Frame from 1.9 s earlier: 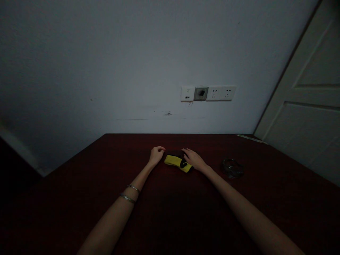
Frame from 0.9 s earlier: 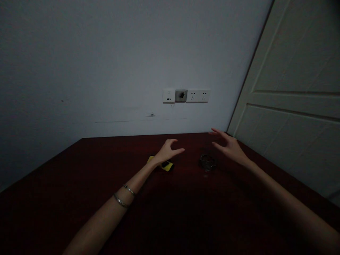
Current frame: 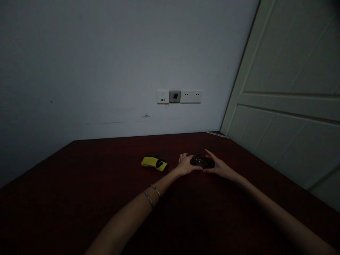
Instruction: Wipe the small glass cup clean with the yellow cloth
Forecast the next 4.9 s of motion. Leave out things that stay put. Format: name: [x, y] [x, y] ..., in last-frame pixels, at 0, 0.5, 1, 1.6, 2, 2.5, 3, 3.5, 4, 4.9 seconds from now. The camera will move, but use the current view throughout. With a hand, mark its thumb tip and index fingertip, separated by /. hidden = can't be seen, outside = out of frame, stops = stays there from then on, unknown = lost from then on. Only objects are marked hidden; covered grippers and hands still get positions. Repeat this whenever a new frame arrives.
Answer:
small glass cup: [202, 161] [193, 154] [138, 149] [109, 168] [109, 171] [109, 171] [111, 169] stops
yellow cloth with black trim: [154, 164] [154, 164] [154, 164] [154, 164] [154, 164] [154, 164] [154, 164] [156, 165] [159, 165] [119, 182]
left hand: [204, 169]/[196, 158] [194, 163]/[190, 151] [136, 157]/[139, 145] [106, 176]/[112, 162] [107, 178]/[112, 164] [109, 179]/[113, 164] [107, 180]/[112, 159] [149, 172]/[147, 163] [151, 166]/[151, 167] [79, 195]/[78, 199]
right hand: [204, 170]/[205, 150] [196, 164]/[199, 142] [139, 158]/[149, 135] [111, 178]/[121, 150] [111, 180]/[121, 152] [112, 181]/[122, 152] [122, 175]/[126, 152] [162, 162]/[160, 157] [161, 170]/[159, 161] [139, 176]/[137, 159]

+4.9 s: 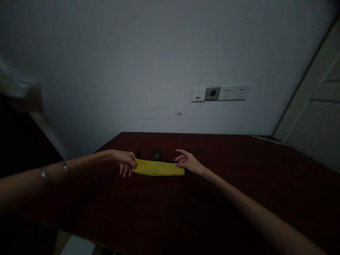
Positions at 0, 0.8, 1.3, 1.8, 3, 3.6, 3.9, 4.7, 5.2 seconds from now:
small glass cup: [156, 156] [156, 156] [156, 156] [156, 156] [155, 150] [181, 149] [199, 151] stops
yellow cloth with black trim: [158, 168] [155, 168] [155, 160] [154, 161] [156, 160] [180, 159] [196, 161] stops
left hand: [135, 169]/[134, 172] [134, 170]/[135, 168] [139, 161]/[141, 156] [144, 156]/[141, 155] [150, 146]/[154, 146] [173, 143]/[177, 143] [188, 145]/[193, 144] [187, 143]/[194, 145] [185, 144]/[192, 147]
right hand: [177, 165]/[175, 151] [174, 168]/[168, 157] [177, 157]/[169, 148] [169, 151]/[164, 149] [162, 145]/[158, 145] [189, 144]/[183, 142] [207, 147]/[200, 144] stops

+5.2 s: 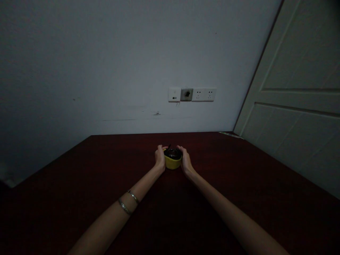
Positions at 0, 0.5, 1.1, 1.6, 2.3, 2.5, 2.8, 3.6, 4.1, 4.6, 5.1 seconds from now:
yellow cloth with black trim: [173, 163] [173, 165] [173, 166] [173, 166] [173, 165] [173, 165] [173, 165] [168, 163] [167, 164] [164, 165] [176, 135]
left hand: [161, 145]/[168, 147] [161, 147]/[169, 149] [161, 148]/[168, 149] [161, 148]/[169, 149] [163, 150]/[168, 149] [162, 150]/[168, 149] [161, 149]/[167, 149] [147, 140]/[153, 139] [146, 139]/[152, 138] [142, 135]/[147, 134] [170, 134]/[169, 126]
right hand: [182, 148]/[176, 146] [181, 149]/[175, 149] [180, 148]/[175, 150] [180, 149]/[175, 150] [180, 149]/[174, 151] [180, 149]/[175, 151] [180, 149]/[176, 150] [175, 166]/[174, 159] [174, 166]/[174, 161] [168, 163]/[170, 161] [177, 127]/[178, 127]

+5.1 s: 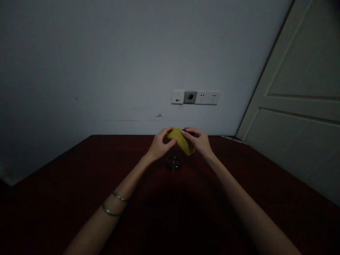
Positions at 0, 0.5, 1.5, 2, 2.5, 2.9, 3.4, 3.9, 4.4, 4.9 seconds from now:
small glass cup: [174, 163] [174, 163] [173, 160] [173, 162] [173, 157] [173, 156] [171, 158] [170, 156] [170, 152] [172, 151]
yellow cloth with black trim: [182, 140] [185, 142] [188, 139] [195, 138] [193, 139] [176, 150] [178, 151] [175, 151] [172, 151] [181, 156]
left hand: [176, 140]/[174, 131] [184, 142]/[182, 135] [169, 167]/[171, 149] [173, 173]/[172, 154] [175, 166]/[175, 154] [177, 165]/[174, 151] [175, 169]/[174, 153] [174, 167]/[172, 152] [173, 163]/[172, 145] [176, 162]/[176, 144]
right hand: [182, 133]/[184, 132] [185, 130]/[187, 130] [188, 137]/[189, 135] [195, 135]/[194, 135] [191, 138]/[192, 135] [183, 153]/[175, 149] [179, 160]/[173, 160] [179, 159]/[172, 159] [177, 162]/[172, 156] [184, 155]/[178, 155]

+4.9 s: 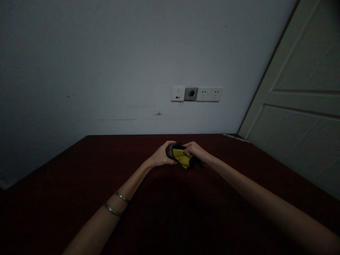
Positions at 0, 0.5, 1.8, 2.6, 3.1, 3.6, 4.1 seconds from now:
small glass cup: [172, 152] [171, 150] [169, 158] [166, 147] [167, 145] [168, 147] [164, 148]
yellow cloth with black trim: [183, 157] [197, 137] [177, 149] [180, 144] [176, 144] [173, 155] [182, 145]
left hand: [177, 164]/[177, 144] [173, 156]/[169, 145] [172, 141]/[175, 157] [166, 136]/[169, 145] [164, 134]/[170, 141] [165, 136]/[171, 142] [161, 137]/[169, 144]
right hand: [187, 156]/[179, 156] [200, 139]/[192, 138] [178, 164]/[171, 162] [177, 154]/[167, 147] [175, 154]/[168, 149] [175, 156]/[172, 153] [187, 149]/[187, 144]

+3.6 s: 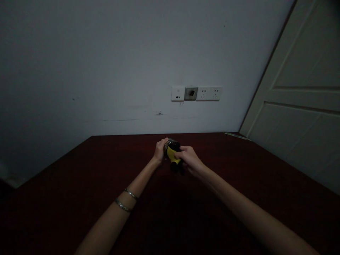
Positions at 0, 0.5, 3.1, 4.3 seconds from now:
small glass cup: [170, 148] [166, 149] [169, 145] [169, 157]
yellow cloth with black trim: [175, 156] [182, 146] [172, 157] [177, 152]
left hand: [167, 137]/[172, 143] [163, 138]/[171, 145] [165, 136]/[172, 140] [177, 146]/[181, 160]
right hand: [176, 156]/[173, 154] [187, 150]/[187, 146] [173, 153]/[173, 154] [183, 162]/[171, 162]

